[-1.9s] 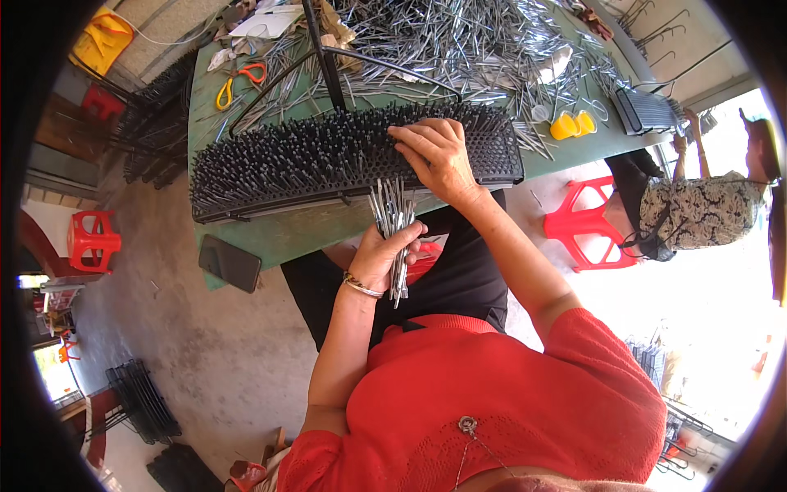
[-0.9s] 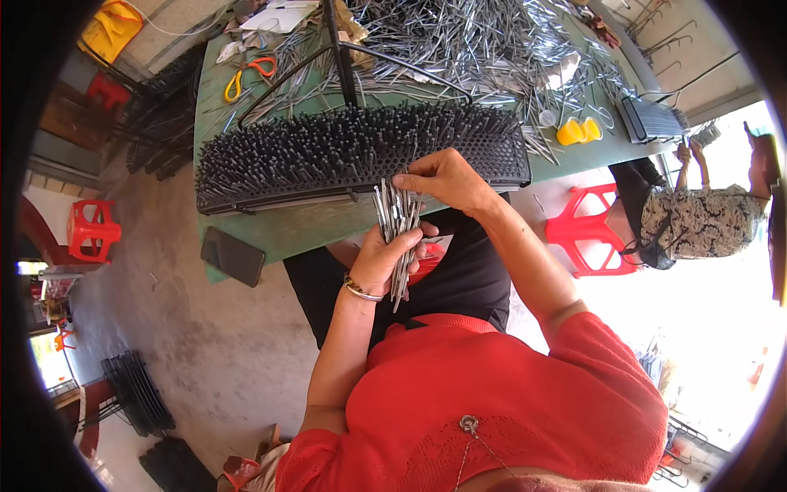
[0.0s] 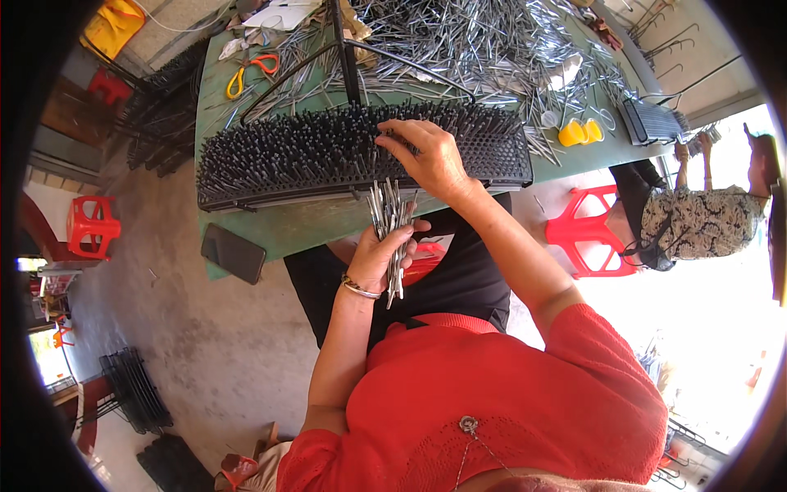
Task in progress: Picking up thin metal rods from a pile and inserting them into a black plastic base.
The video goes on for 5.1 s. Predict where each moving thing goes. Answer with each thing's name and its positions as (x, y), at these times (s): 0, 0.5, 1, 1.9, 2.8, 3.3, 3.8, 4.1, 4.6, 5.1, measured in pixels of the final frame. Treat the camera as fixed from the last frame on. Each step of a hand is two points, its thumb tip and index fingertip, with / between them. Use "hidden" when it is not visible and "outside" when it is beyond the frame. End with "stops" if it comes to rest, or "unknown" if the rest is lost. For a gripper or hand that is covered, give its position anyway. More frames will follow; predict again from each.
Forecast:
right hand: (385, 142)/(387, 125) (387, 153)/(384, 136) (398, 153)/(396, 137) (423, 122)/(422, 121) (408, 141)/(405, 127) (414, 141)/(413, 129) (413, 143)/(412, 131) (413, 145)/(410, 134) (404, 154)/(400, 135) (410, 151)/(407, 127)

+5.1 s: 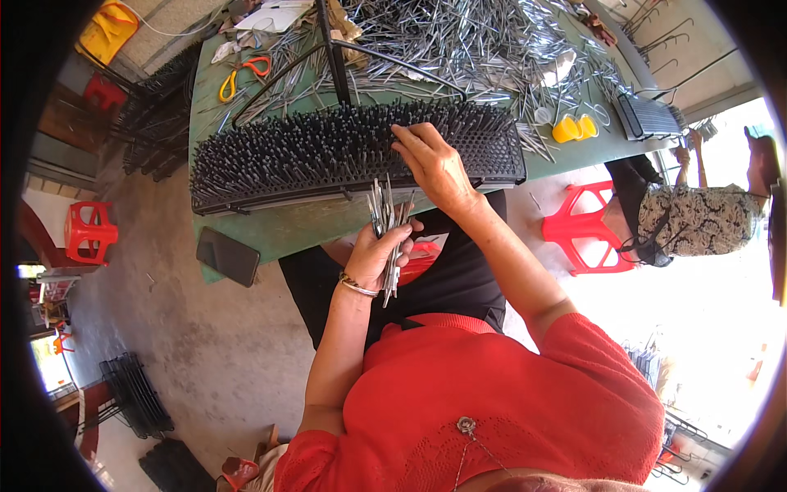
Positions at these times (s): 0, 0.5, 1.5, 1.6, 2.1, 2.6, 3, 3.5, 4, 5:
left hand: (406, 228)/(410, 211) (404, 224)/(410, 213) (400, 232)/(407, 216) (400, 232)/(406, 214) (400, 232)/(405, 212) (399, 232)/(405, 213) (399, 232)/(405, 214) (400, 232)/(406, 213) (397, 229)/(403, 210) (388, 221)/(392, 201)
right hand: (400, 150)/(396, 126) (400, 156)/(395, 134) (398, 121)/(403, 118) (396, 123)/(400, 118) (380, 149)/(380, 139) (379, 151)/(380, 141) (376, 157)/(377, 146) (372, 157)/(371, 142) (380, 152)/(381, 138) (387, 179)/(389, 171)

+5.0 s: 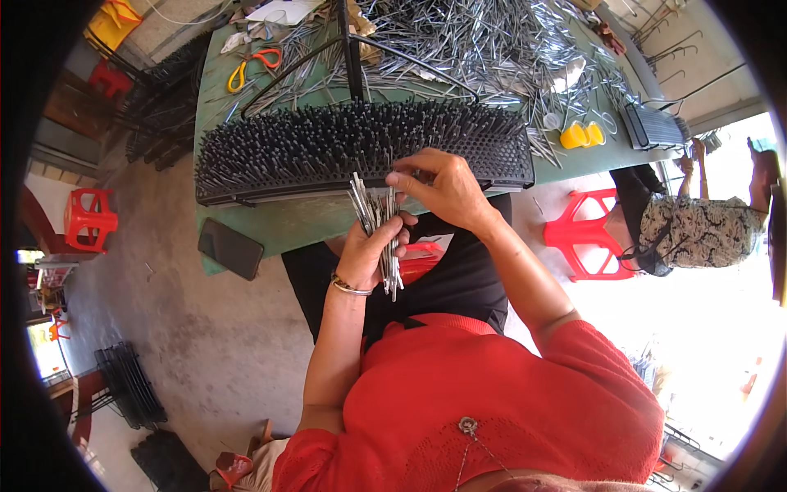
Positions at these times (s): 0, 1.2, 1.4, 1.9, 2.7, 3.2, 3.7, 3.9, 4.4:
bundle of thin metal rods: (382, 231) (379, 238) (380, 238) (382, 236) (390, 242) (390, 243) (392, 244) (394, 244) (407, 243)
left hand: (397, 219)/(401, 200) (389, 220)/(393, 206) (392, 222)/(395, 207) (398, 228)/(401, 209) (406, 228)/(413, 214) (406, 229)/(412, 214) (411, 230)/(416, 216) (412, 231)/(417, 216) (429, 233)/(433, 220)
right hand: (398, 177)/(400, 169) (382, 142)/(383, 126) (380, 150)/(378, 136) (373, 164)/(373, 151) (395, 126)/(398, 119) (383, 150)/(385, 139) (384, 162)/(385, 146) (386, 162)/(387, 147) (408, 171)/(405, 170)

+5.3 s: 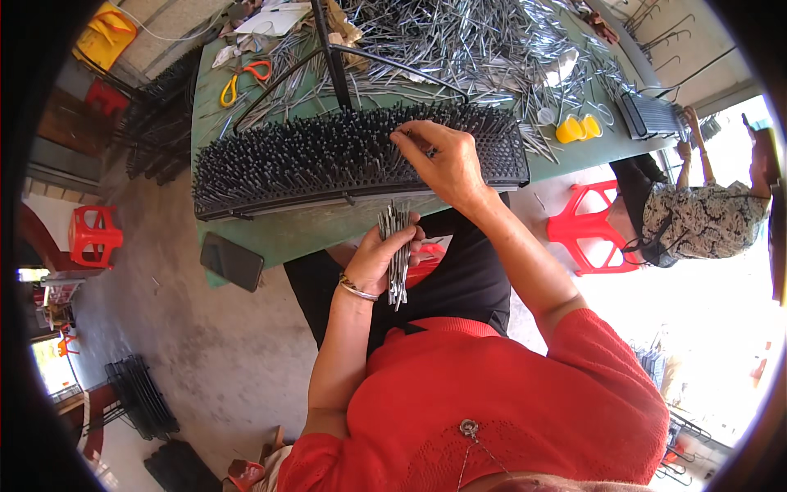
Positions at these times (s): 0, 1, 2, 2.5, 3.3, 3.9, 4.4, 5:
bundle of thin metal rods: (397, 251) (327, 227) (341, 239) (386, 248) (403, 249) (409, 242) (424, 233) (421, 248)
small bunch of metal rods: hidden hidden hidden hidden hidden hidden (445, 202) (434, 141)
left hand: (410, 229)/(416, 220) (345, 210)/(328, 193) (350, 225)/(358, 218) (400, 233)/(410, 226) (419, 240)/(427, 232) (427, 234)/(438, 221) (434, 211)/(446, 212) (433, 234)/(446, 240)
right hand: (399, 140)/(404, 130) (396, 153)/(398, 141) (384, 188)/(384, 173) (421, 163)/(419, 162) (400, 166)/(396, 150) (421, 199)/(420, 191) (445, 169)/(444, 173) (441, 121)/(442, 113)

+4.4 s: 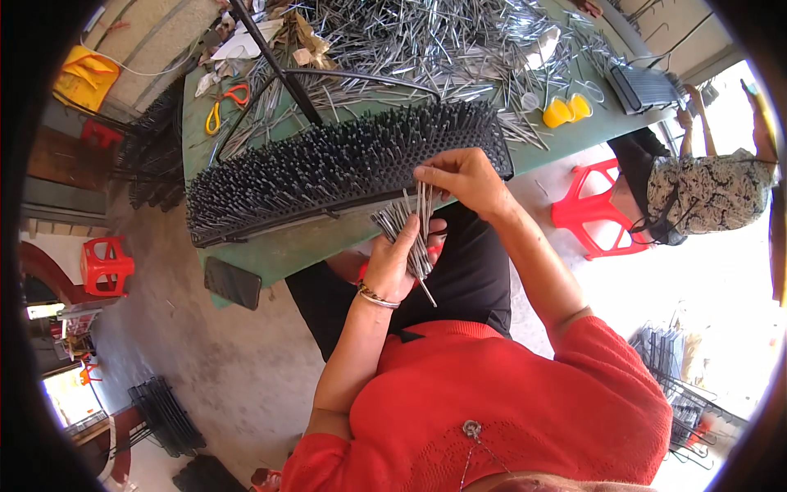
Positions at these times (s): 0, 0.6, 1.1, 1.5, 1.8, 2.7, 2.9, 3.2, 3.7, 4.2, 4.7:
bundle of thin metal rods: (406, 240) (407, 255) stops
small bunch of metal rods: (424, 207) (403, 147) (400, 149) hidden hidden hidden hidden hidden hidden hidden hidden
left hand: (413, 218)/(428, 216) (417, 239)/(432, 244) (419, 240)/(432, 242) (419, 240)/(430, 243) stops
right hand: (419, 174)/(420, 176) (408, 125)/(409, 117) (405, 130)/(406, 120) (408, 130)/(411, 119) (402, 138)/(404, 125) (393, 141)/(393, 128) (395, 137)/(396, 123) (394, 138)/(396, 124) (394, 145)/(394, 132) (396, 143)/(395, 131) (400, 150)/(396, 136)

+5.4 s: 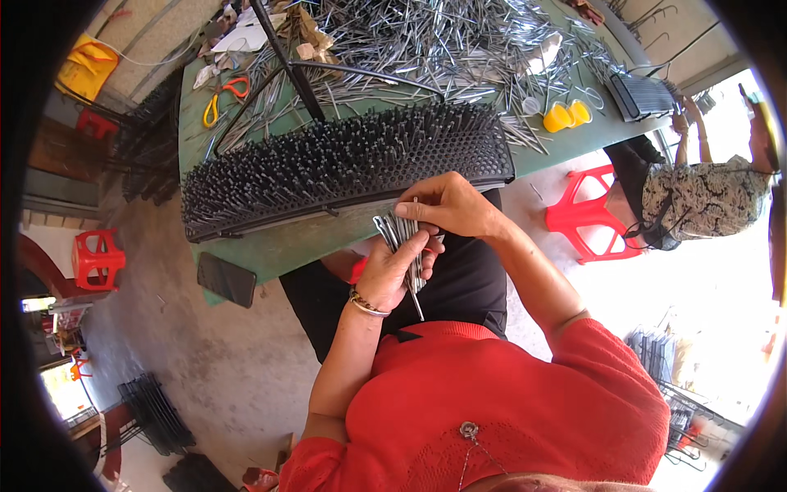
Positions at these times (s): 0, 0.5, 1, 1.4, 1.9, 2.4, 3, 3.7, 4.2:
bundle of thin metal rods: (403, 250) (405, 247) (390, 249) (398, 247) (313, 232) (288, 246) (384, 248) (395, 249) (398, 249)
left hand: (419, 233)/(430, 231) (414, 227)/(428, 224) (401, 225)/(413, 226) (414, 235)/(422, 233) (330, 219)/(329, 212) (293, 235)/(291, 230) (395, 235)/(411, 230) (407, 234)/(421, 233) (409, 238)/(423, 231)
right hand: (403, 207)/(403, 203) (409, 203)/(409, 203) (410, 129)/(406, 121) (385, 136)/(387, 123) (383, 162)/(381, 149) (389, 156)/(384, 141) (395, 211)/(396, 214) (397, 141)/(395, 131) (391, 168)/(386, 153)

